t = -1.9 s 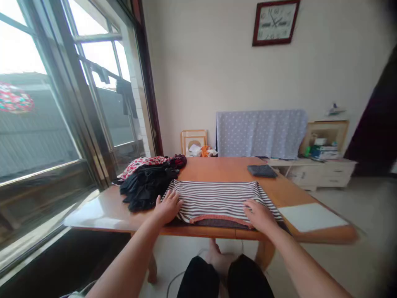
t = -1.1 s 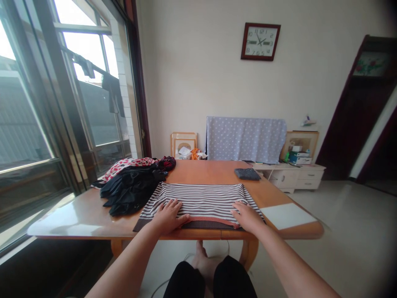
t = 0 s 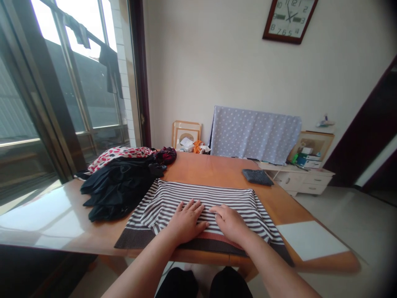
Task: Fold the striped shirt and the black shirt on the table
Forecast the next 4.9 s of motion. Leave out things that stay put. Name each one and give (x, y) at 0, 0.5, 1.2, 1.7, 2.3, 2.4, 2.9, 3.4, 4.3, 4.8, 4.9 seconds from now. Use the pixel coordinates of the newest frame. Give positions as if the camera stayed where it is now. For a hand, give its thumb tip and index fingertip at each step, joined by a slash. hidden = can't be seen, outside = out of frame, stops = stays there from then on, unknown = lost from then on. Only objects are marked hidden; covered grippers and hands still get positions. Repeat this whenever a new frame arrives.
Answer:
striped shirt: (204, 215) (204, 215) (204, 215) (204, 215) (202, 215) (203, 215) (204, 216) (192, 214) (184, 214) stops
left hand: (208, 225)/(206, 207) (209, 224)/(207, 206) (208, 222)/(207, 206) (229, 218)/(229, 214) (255, 241)/(257, 240) (256, 243)/(257, 242) (259, 239)/(258, 231) (210, 192)/(215, 195) (220, 182)/(222, 188) (210, 176)/(212, 181) (205, 180)/(206, 186)
right hand: (217, 216)/(209, 210) (217, 218)/(208, 212) (246, 206)/(239, 204) (267, 217)/(273, 228) (269, 220)/(271, 225) (268, 217)/(270, 223) (262, 220)/(255, 212) (234, 210)/(228, 195) (226, 217)/(221, 196) (214, 218)/(211, 192) (208, 223)/(204, 198)

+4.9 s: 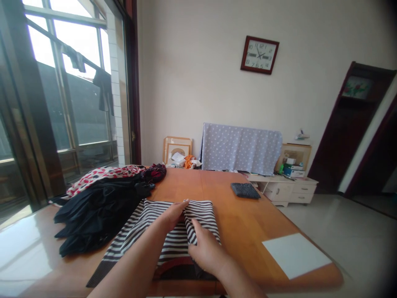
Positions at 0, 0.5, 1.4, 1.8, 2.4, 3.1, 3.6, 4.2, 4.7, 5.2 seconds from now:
striped shirt: (167, 238) (167, 239) (166, 238) (166, 234) (167, 236) (170, 234) (172, 239) (167, 239) (169, 241) (193, 238)
left hand: (192, 199)/(194, 205) (189, 199)/(191, 206) (192, 197)/(192, 202) (194, 200)/(190, 193) (187, 200)/(185, 192) (208, 214)/(208, 208) (150, 206)/(151, 207) (138, 233)/(121, 240) (145, 228)/(145, 228) (192, 213)/(189, 200)
right hand: (194, 247)/(191, 218) (191, 248)/(187, 219) (198, 247)/(196, 232) (199, 246)/(196, 232) (200, 248)/(197, 232) (203, 241)/(196, 231) (196, 248)/(191, 238) (171, 259)/(165, 248) (202, 221)/(199, 218) (218, 217)/(212, 216)

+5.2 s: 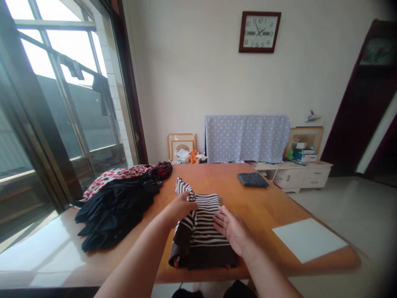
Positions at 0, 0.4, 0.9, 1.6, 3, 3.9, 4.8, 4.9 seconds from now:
striped shirt: (200, 229) (207, 228) (208, 227) (208, 229) (205, 215) stops
left hand: (198, 206)/(194, 194) (212, 217)/(211, 209) (225, 214)/(219, 209) (205, 210)/(206, 206) (192, 198)/(193, 194) (205, 210)/(202, 198) unknown
right hand: (224, 207)/(219, 208) (224, 208)/(219, 210) (225, 207)/(218, 210) (223, 223)/(219, 214) (216, 192)/(217, 197) (206, 204)/(206, 195) (215, 198)/(214, 195) (215, 200)/(213, 197)

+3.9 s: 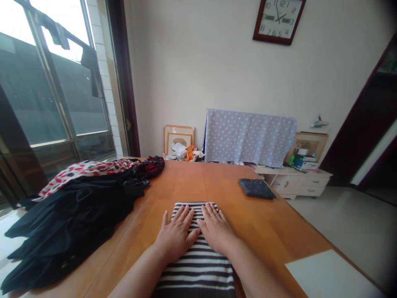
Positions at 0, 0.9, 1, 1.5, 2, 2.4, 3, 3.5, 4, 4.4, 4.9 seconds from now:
striped shirt: (197, 247) (197, 247) (197, 247) (197, 247) (198, 260) (199, 264) (201, 261) (201, 252) (199, 253) (199, 253) (198, 237)
right hand: (199, 220)/(201, 207) (213, 212)/(210, 207) (211, 214)/(210, 210) (207, 223)/(207, 225) (213, 217)/(214, 220) (215, 220)/(225, 230) (215, 231)/(219, 231) (213, 228)/(218, 227) (214, 208)/(212, 215) (212, 213)/(208, 208) (217, 195)/(214, 190)

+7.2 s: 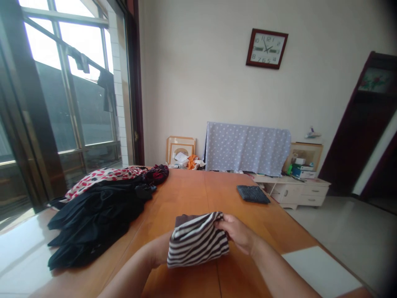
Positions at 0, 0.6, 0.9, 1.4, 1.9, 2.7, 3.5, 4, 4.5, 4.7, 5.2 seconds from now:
striped shirt: (198, 240) (198, 230) (198, 229) (199, 231) (199, 231) (199, 231) (200, 229) (204, 223) (205, 238) (209, 242) (204, 244)
left hand: (195, 253)/(197, 236) (188, 219)/(189, 220) (181, 213)/(179, 214) (207, 231)/(207, 219) (208, 232)/(207, 219) (201, 223)/(203, 216) (201, 251)/(211, 232) (202, 207)/(207, 211) (197, 218)/(206, 228) (201, 224)/(203, 223) (198, 223)/(189, 215)
right hand: (214, 224)/(209, 222) (211, 213)/(210, 209) (212, 215)/(214, 207) (214, 214)/(217, 207) (206, 213)/(204, 203) (203, 221)/(200, 214) (225, 210)/(213, 210) (232, 206)/(222, 201) (222, 225)/(214, 219) (223, 226)/(215, 219) (214, 240)/(211, 228)

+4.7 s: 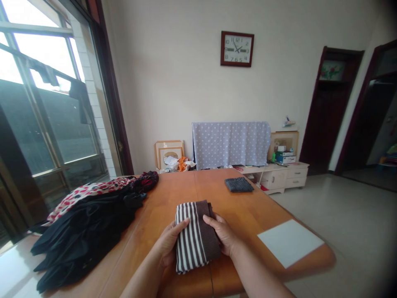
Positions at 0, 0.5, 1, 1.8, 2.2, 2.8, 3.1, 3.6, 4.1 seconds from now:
striped shirt: (197, 235) (193, 238) (195, 239) (191, 243) stops
left hand: (188, 221)/(191, 220) (187, 221)/(178, 216) (188, 216)/(188, 209) (197, 229)/(193, 216) (198, 231)/(195, 215) (198, 232)/(194, 216) (192, 227)/(191, 216) (182, 241)/(181, 226) (199, 260)/(200, 238)
right hand: (207, 218)/(201, 214) (200, 232)/(199, 222) (215, 228)/(215, 222) (202, 262)/(199, 238) (192, 215)/(190, 210) (191, 218)/(191, 214) (190, 219)/(192, 214) (211, 216)/(208, 218) (221, 222)/(216, 225)

